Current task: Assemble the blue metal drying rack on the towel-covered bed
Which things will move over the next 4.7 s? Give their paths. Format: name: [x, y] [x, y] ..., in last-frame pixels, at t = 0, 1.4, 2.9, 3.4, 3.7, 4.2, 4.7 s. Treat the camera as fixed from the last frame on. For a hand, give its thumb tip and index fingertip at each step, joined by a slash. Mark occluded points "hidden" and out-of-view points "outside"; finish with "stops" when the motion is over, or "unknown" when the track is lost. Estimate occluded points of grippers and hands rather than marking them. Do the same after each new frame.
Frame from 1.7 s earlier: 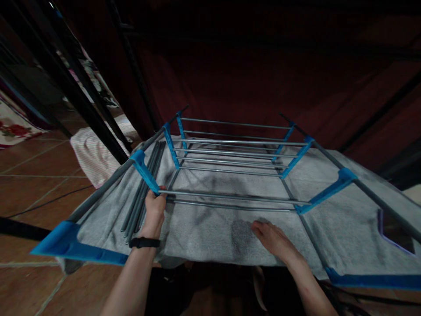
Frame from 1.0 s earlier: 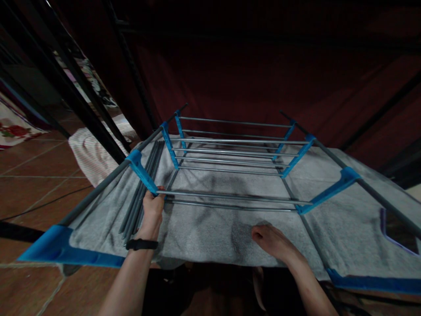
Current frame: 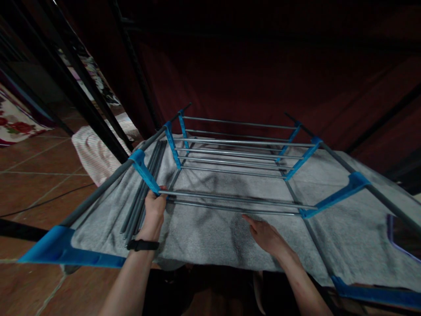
right hand: [252, 228]/[243, 216] [251, 231]/[243, 220] [252, 242]/[243, 242] [249, 239]/[242, 241] [244, 231]/[238, 231] [223, 203]/[216, 196] [218, 203]/[216, 200]

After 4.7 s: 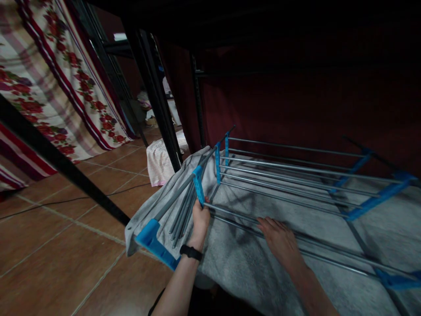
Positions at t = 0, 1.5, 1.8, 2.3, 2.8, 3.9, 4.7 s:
left hand: [208, 205]/[208, 200] [206, 204]/[196, 192] [209, 202]/[196, 190] [209, 202]/[196, 189] [214, 205]/[198, 190] [225, 193]/[226, 183] [223, 193]/[229, 184]
right hand: [260, 227]/[256, 223] [268, 230]/[259, 219] [266, 234]/[252, 225] [267, 238]/[250, 228] [268, 234]/[252, 225] [306, 230]/[292, 221] [244, 162]/[241, 162]

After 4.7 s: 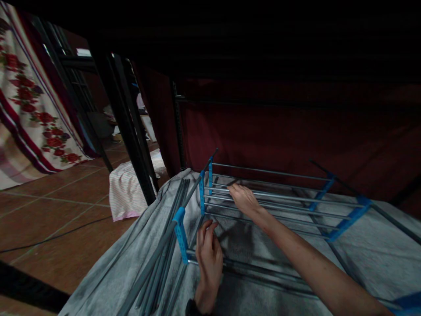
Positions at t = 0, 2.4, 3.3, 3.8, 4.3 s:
left hand: [212, 237]/[219, 224] [210, 169]/[208, 176] [211, 169]/[208, 176] [215, 177]/[213, 180] unknown
right hand: [232, 193]/[229, 191] [226, 185]/[228, 186] [226, 185]/[228, 187] [228, 187]/[230, 185] [281, 192]/[276, 192]

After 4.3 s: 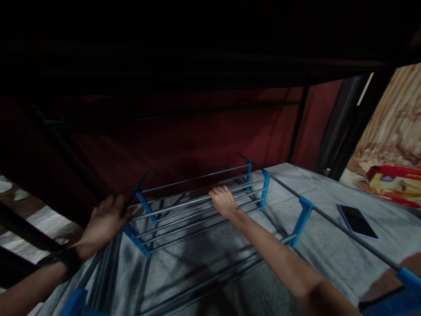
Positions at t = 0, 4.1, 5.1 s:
right hand: [213, 197]/[210, 198] [262, 193]/[261, 183] [214, 201]/[215, 200]

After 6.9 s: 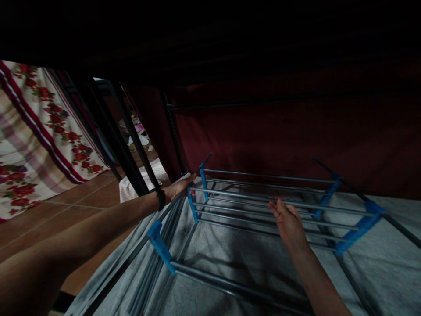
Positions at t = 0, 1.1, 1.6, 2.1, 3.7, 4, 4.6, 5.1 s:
right hand: [279, 201]/[280, 206] [279, 200]/[280, 207] [279, 200]/[279, 206] [279, 200]/[280, 207] [197, 205]/[196, 203] stops

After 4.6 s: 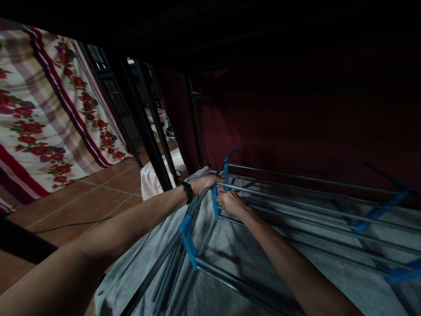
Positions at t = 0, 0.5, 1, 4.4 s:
blue and grey metal drying rack: [286, 234] [286, 235] [286, 235] [304, 235]
right hand: [218, 199]/[219, 199] [220, 200]/[219, 199] [219, 199]/[219, 198] [358, 208]/[353, 214]

